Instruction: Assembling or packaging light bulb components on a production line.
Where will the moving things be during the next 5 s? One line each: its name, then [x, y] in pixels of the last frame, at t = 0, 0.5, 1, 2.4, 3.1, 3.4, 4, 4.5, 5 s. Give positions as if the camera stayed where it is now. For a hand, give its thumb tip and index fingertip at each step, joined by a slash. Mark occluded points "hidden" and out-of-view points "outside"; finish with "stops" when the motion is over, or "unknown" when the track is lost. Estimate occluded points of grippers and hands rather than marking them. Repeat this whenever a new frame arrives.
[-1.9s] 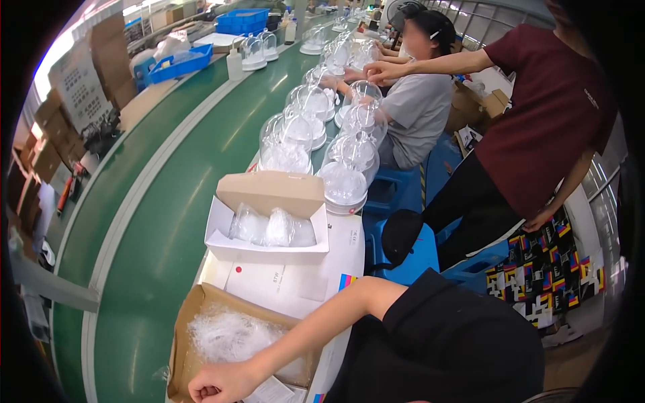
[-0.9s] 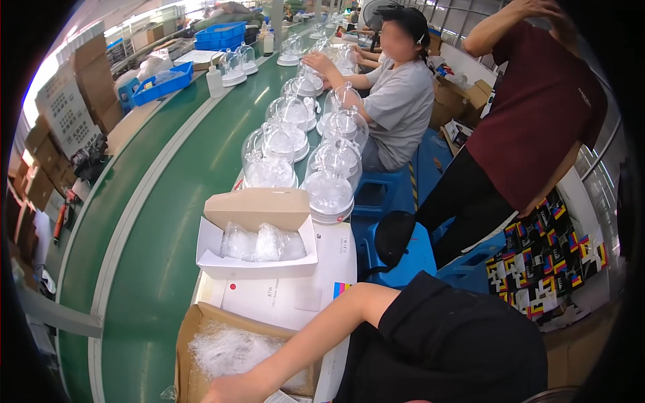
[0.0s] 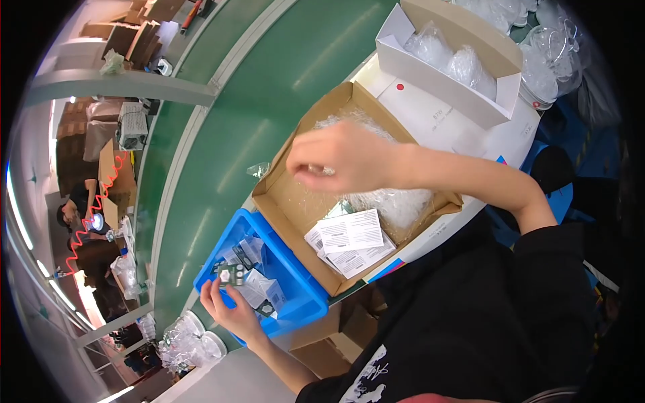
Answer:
green and white folded hang tag: [230, 274] [240, 258] stops
green and white folded hang tag: [350, 231] [357, 227] [339, 236] [297, 214] [257, 228] [259, 228] [255, 245] [286, 266] [294, 269]
thin clear tag string: hidden hidden [343, 145] [342, 127] [277, 214] [288, 214] [291, 219] [296, 207] [283, 236]
left hand: [223, 286]/[215, 278] [347, 247]/[345, 221] [329, 245]/[331, 236] [311, 229]/[298, 210] [277, 215]/[266, 205] [273, 221]/[265, 212] [248, 229]/[254, 227] [294, 228]/[300, 226] [277, 234]/[291, 243]
right hand: [305, 179]/[303, 172] [341, 160]/[346, 155] [335, 156]/[336, 153] [345, 124]/[342, 130] [295, 229]/[292, 225] [297, 225]/[296, 221] [297, 212]/[298, 211] [294, 178]/[295, 180] [292, 239]/[290, 233]

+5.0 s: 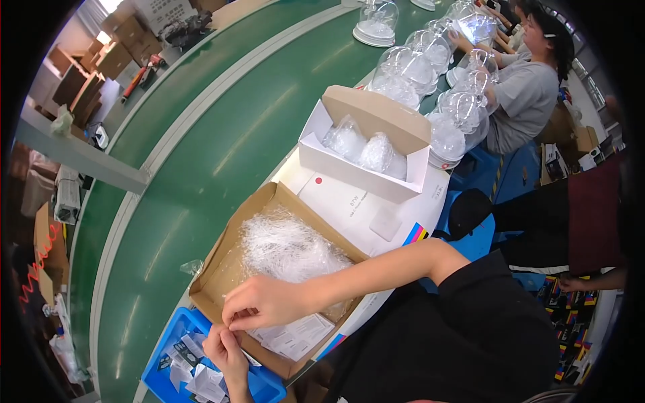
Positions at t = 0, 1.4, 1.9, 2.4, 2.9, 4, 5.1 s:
green and white folded hang tag: [248, 358] [252, 322] [253, 321] [255, 324] [257, 328] [257, 328] [249, 334]
thin clear tag string: [227, 327] [233, 316] [234, 312] [236, 315] [237, 318] [229, 312] [231, 319]
left hand: [220, 325]/[234, 332] [235, 319]/[225, 315] [237, 315]/[227, 314] [237, 319]/[228, 316] [239, 323]/[230, 320] [233, 319]/[235, 319] [219, 320]/[221, 312]
right hand: [237, 329]/[233, 324] [237, 312]/[236, 312] [235, 307]/[237, 310] [239, 312]/[239, 313] [241, 316]/[240, 318] [239, 308]/[228, 309] [240, 315]/[237, 316]

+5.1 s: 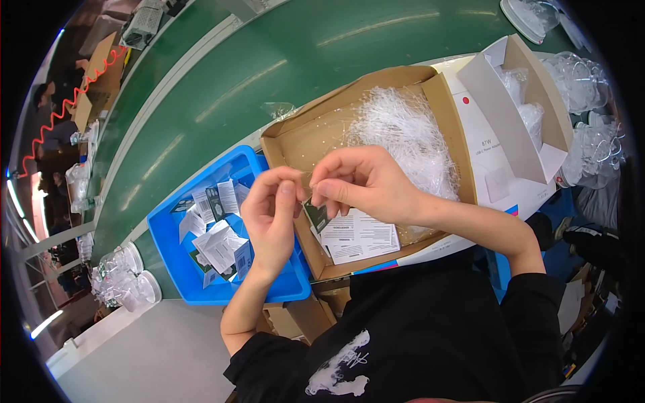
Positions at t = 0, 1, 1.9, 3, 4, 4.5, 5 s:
green and white folded hang tag: [317, 216] [333, 199] [315, 207] [472, 181] [495, 151] [510, 130] [508, 61]
thin clear tag string: [306, 188] [307, 185] [297, 186] [465, 130] [487, 95] [502, 81] [515, 35]
left hand: [288, 183]/[295, 175] [300, 192]/[283, 163] [293, 187]/[273, 159] [448, 133]/[447, 63] [473, 96]/[476, 46] [493, 89]/[499, 44] [504, 59]/[502, 21]
right hand: [323, 189]/[317, 188] [320, 188]/[317, 184] [308, 185]/[309, 187] [485, 143]/[477, 137] [510, 113]/[503, 106] [517, 102]/[515, 91] [531, 36]/[523, 33]

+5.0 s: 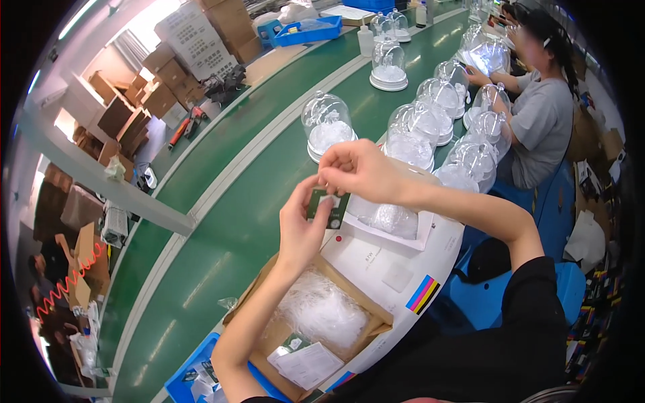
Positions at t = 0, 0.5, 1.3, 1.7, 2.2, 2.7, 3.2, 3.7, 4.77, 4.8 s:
green and white folded hang tag: [328, 207] [319, 122] hidden hidden hidden hidden hidden [209, 149] [165, 171] [165, 171]
clear dome lamp with white base: [329, 126] [329, 126] [329, 126] [329, 126] [329, 126] [329, 126] [305, 165] [250, 139] [188, 177] [188, 177]
thin clear tag string: [322, 181] [316, 102] hidden hidden hidden hidden hidden hidden hidden hidden
left hand: [330, 203]/[316, 173] [309, 108]/[308, 105] [327, 108]/[317, 109] [323, 118]/[321, 111] [316, 117]/[314, 115] [310, 124]/[309, 121] [295, 130]/[295, 125] [214, 121]/[211, 122] [226, 192]/[218, 183] [233, 196]/[226, 185]
right hand: [326, 176]/[323, 177] [318, 96]/[322, 94] [335, 90]/[341, 98] [331, 93]/[334, 101] [325, 99]/[326, 107] [316, 109]/[315, 116] [306, 121]/[307, 127] [402, 280]/[397, 276] [412, 310]/[411, 306] [413, 311]/[411, 307]

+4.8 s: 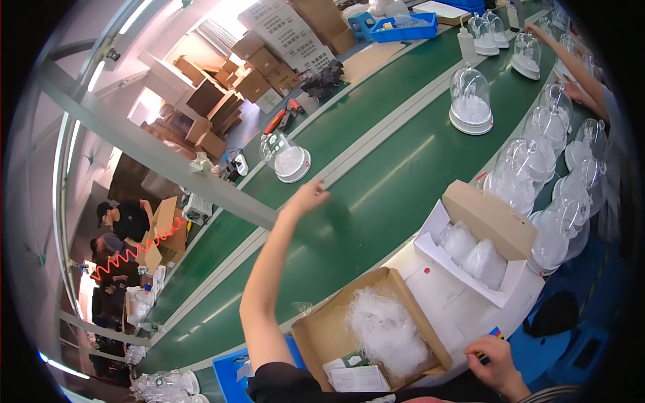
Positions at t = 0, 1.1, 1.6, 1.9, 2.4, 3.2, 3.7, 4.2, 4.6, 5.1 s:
green and white folded hang tag: [357, 380] [357, 380] [362, 378] [360, 380] [331, 353] [318, 340] [314, 339] [316, 340] [318, 339] [335, 364]
thin clear tag string: hidden hidden hidden [385, 317] [382, 317] [322, 323] [323, 322] [327, 324] [328, 324] [332, 341]
left hand: [328, 195]/[323, 182] [353, 371]/[350, 356] [358, 372]/[358, 358] [355, 374]/[354, 362] [329, 352]/[330, 345] [318, 336]/[311, 317] [312, 336]/[304, 327] [314, 336]/[307, 326] [318, 339]/[311, 328] [333, 342]/[337, 335]
right hand: [470, 357]/[470, 353] [390, 326]/[386, 320] [392, 320]/[389, 319] [392, 320]/[390, 318] [385, 322]/[383, 321] [330, 328]/[326, 324] [332, 323]/[330, 319] [334, 325]/[332, 321] [336, 327]/[335, 322] [335, 345]/[331, 343]

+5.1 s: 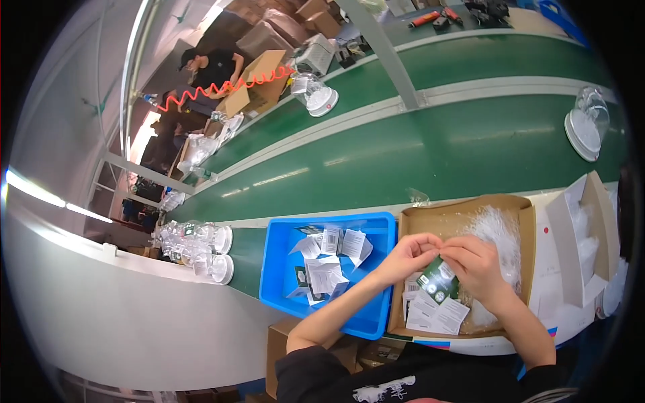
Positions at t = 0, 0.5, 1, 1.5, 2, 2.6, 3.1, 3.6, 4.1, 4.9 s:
green and white folded hang tag: [438, 279] [439, 277] [447, 233] [436, 229] [436, 282] [451, 269] [450, 275] [449, 272] [445, 276] [444, 275]
thin clear tag string: [440, 251] [438, 251] [426, 259] [425, 261] [424, 259] [434, 246] [433, 251] stops
left hand: [436, 253]/[442, 247] [432, 245]/[432, 253] [420, 236]/[424, 242] [421, 235]/[425, 238] [419, 241]/[422, 244] [425, 247]/[431, 239] [427, 254]/[421, 231] [426, 252]/[419, 227] [422, 254]/[417, 233] [420, 252]/[416, 232]
right hand: [446, 257]/[445, 252] [445, 264]/[445, 258] [437, 269]/[433, 259] [436, 271]/[430, 266] [432, 272]/[431, 265] [441, 252]/[439, 244] [443, 250]/[439, 246] [441, 250]/[438, 246] stops

